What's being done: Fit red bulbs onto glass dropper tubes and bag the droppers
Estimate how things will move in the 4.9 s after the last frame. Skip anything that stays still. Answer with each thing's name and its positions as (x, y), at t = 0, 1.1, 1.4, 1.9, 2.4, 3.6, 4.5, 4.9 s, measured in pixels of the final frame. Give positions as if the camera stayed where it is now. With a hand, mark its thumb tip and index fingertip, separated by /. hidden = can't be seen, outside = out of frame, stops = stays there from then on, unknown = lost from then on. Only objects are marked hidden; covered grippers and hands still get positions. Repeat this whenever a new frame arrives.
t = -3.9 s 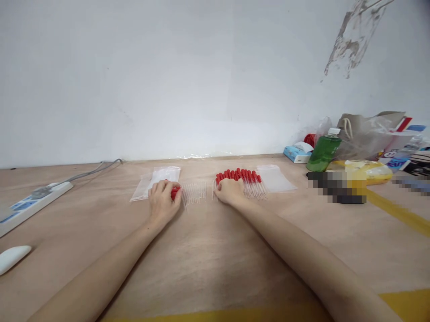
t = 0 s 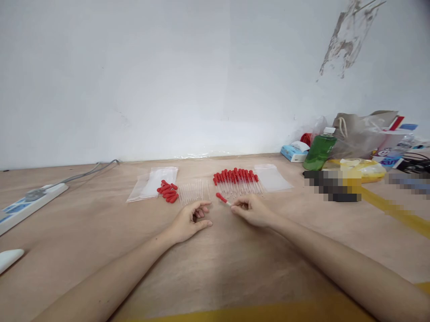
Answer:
red rubber bulb: hidden hidden hidden (166, 183) (209, 213) (209, 225) (232, 169) (231, 170)
glass dropper tube: hidden (208, 192) (208, 190) (223, 189) (224, 210) (223, 224) (236, 180) (232, 181)
left hand: (212, 223)/(212, 204) (174, 194)/(174, 192) (168, 192)/(170, 191) (167, 188)/(171, 181) (214, 216)/(214, 217) (218, 228)/(219, 229) (209, 218)/(210, 219) (208, 219)/(211, 218)
right hand: (233, 207)/(231, 211) (209, 188)/(212, 191) (210, 190)/(211, 189) (225, 192)/(222, 190) (233, 212)/(231, 214) (227, 222)/(226, 229) (238, 179)/(237, 183) (229, 179)/(231, 179)

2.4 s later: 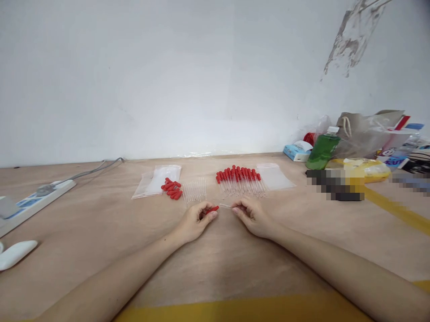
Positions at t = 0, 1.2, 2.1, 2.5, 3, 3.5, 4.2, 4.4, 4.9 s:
red rubber bulb: (212, 209) (212, 222) (234, 168) (234, 168) hidden hidden hidden hidden hidden
glass dropper tube: (227, 207) (226, 220) (239, 178) (235, 179) hidden hidden hidden hidden hidden
red rubber bulb: hidden hidden hidden hidden hidden (168, 181) (168, 180) (168, 181) (206, 205)
glass dropper tube: hidden hidden hidden hidden (203, 189) (207, 185) (232, 194) (232, 197) (224, 204)
left hand: (217, 213)/(216, 214) (220, 224)/(222, 225) (212, 215)/(213, 216) (211, 215)/(214, 214) (179, 188)/(177, 189) (172, 190)/(171, 192) (173, 188)/(175, 187) (172, 187)/(176, 190) (211, 209)/(210, 206)
right hand: (236, 209)/(233, 211) (230, 219)/(228, 225) (240, 177)/(239, 181) (231, 178)/(233, 178) (204, 188)/(209, 189) (207, 188)/(209, 190) (238, 197)/(233, 194) (238, 200)/(235, 200) (232, 208)/(229, 209)

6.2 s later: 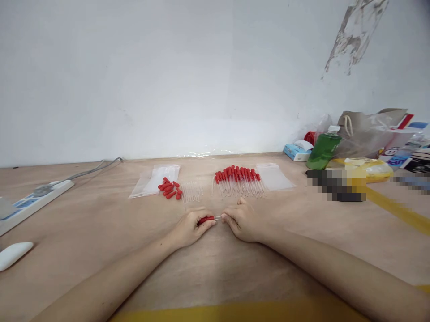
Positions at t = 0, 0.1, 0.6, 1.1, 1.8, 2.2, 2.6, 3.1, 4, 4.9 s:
red rubber bulb: (208, 218) (208, 216) (223, 175) hidden hidden hidden hidden hidden hidden hidden
glass dropper tube: (220, 217) (220, 216) (228, 183) hidden hidden hidden hidden hidden hidden hidden
red rubber bulb: hidden hidden hidden hidden (176, 186) (194, 195) (206, 207) (208, 213) (207, 217) (220, 172)
glass dropper tube: (213, 187) (213, 187) (213, 187) (213, 187) (211, 182) (230, 193) (223, 206) (221, 212) (218, 217) (225, 181)
red rubber bulb: hidden hidden hidden hidden hidden hidden hidden hidden (180, 216) (187, 208)
left hand: (216, 220)/(216, 223) (215, 218)/(216, 221) (187, 197)/(187, 191) (178, 195)/(177, 193) (178, 189)/(179, 185) (193, 198)/(198, 193) (210, 209)/(210, 208) (212, 214)/(214, 216) (214, 220)/(213, 222) (191, 210)/(186, 208)
right hand: (224, 215)/(227, 223) (224, 215)/(226, 223) (228, 183)/(232, 191) (216, 180)/(219, 185) (213, 183)/(215, 184) (235, 198)/(229, 194) (229, 209)/(226, 210) (227, 212)/(224, 215) (222, 216)/(223, 226) (225, 177)/(229, 183)

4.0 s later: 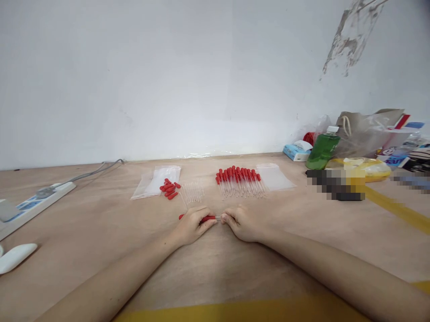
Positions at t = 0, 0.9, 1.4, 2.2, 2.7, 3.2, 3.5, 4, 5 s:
red rubber bulb: (209, 217) (221, 173) hidden hidden hidden hidden hidden hidden hidden
glass dropper tube: (220, 217) (226, 182) hidden hidden hidden hidden hidden hidden hidden
red rubber bulb: (182, 216) (189, 208) (193, 204) (197, 203) (206, 207) (209, 215) (209, 218) (213, 217) (214, 179)
glass dropper tube: hidden hidden (203, 189) (221, 193) (222, 207) (222, 213) (221, 215) (221, 215) (216, 190)
left hand: (216, 220)/(215, 222) (193, 211)/(188, 209) (196, 205)/(197, 205) (201, 205)/(203, 202) (211, 210)/(213, 208) (214, 217)/(214, 218) (215, 219)/(215, 221) (215, 219)/(217, 219) (173, 190)/(171, 191)
right hand: (223, 216)/(225, 226) (226, 178)/(229, 183) (205, 185)/(208, 185) (225, 196)/(222, 196) (227, 212)/(224, 212) (228, 213)/(225, 215) (225, 213)/(227, 220) (221, 212)/(223, 225) (212, 184)/(217, 186)

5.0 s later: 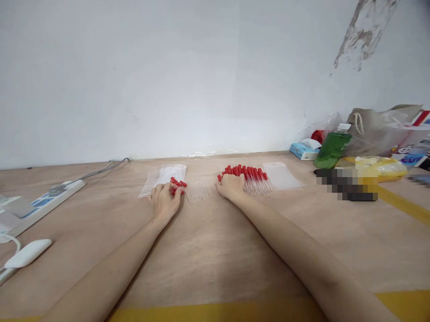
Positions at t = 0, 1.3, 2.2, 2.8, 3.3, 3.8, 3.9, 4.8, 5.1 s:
red rubber bulb: (174, 188) (211, 201) (219, 212) (219, 217) (218, 201) (224, 179) (224, 178) hidden hidden
glass dropper tube: hidden (239, 197) (233, 211) (230, 215) (231, 207) (228, 188) (228, 187) hidden hidden
pile of red rubber bulbs: (177, 185) (177, 185) (177, 185) (177, 185) (177, 185) (177, 185) (177, 185) (189, 183) (199, 185)
stack of clear zip bags: (163, 179) (163, 179) (163, 179) (163, 179) (163, 179) (163, 179) (163, 179) (177, 178) (181, 179)
bunch of glass dropper tubes: (199, 191) (199, 191) (199, 191) (199, 191) (199, 191) (199, 191) (199, 191) (204, 186) (210, 185)
left hand: (180, 188)/(177, 190) (213, 203)/(216, 202) (225, 214)/(226, 216) (225, 219)/(225, 220) (212, 206)/(210, 192) (190, 191)/(184, 185) (185, 189)/(177, 183) (196, 178)/(197, 186) (201, 176)/(203, 184)
right hand: (218, 183)/(223, 185) (246, 200)/(238, 197) (239, 210)/(235, 213) (234, 214)/(233, 221) (236, 209)/(232, 212) (221, 184)/(226, 190) (221, 184)/(228, 190) (198, 205)/(200, 197) (205, 200)/(206, 193)

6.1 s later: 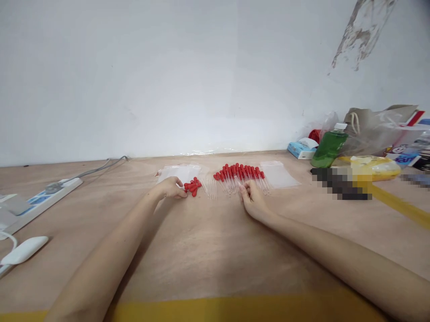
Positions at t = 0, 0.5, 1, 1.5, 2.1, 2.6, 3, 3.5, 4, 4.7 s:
red rubber bulb: (186, 190) (176, 203) (213, 208) (214, 213) (212, 212) (220, 183) (219, 173) hidden hidden hidden
glass dropper tube: (241, 185) (238, 191) (227, 207) (226, 212) (224, 212) (231, 191) (225, 181) hidden hidden hidden
left hand: (185, 196)/(184, 189) (179, 204)/(186, 197) (220, 212)/(219, 211) (219, 215)/(220, 215) (220, 216)/(220, 217) (189, 188)/(188, 185) (185, 188)/(185, 186) (192, 189)/(190, 186) (186, 183)/(190, 182) (190, 180)/(189, 180)
right hand: (240, 188)/(242, 193) (239, 196)/(237, 192) (232, 210)/(228, 209) (230, 212)/(226, 215) (225, 214)/(229, 221) (232, 193)/(235, 199) (223, 176)/(227, 180) (214, 180)/(223, 182) (215, 190)/(217, 187) (230, 170)/(229, 174)

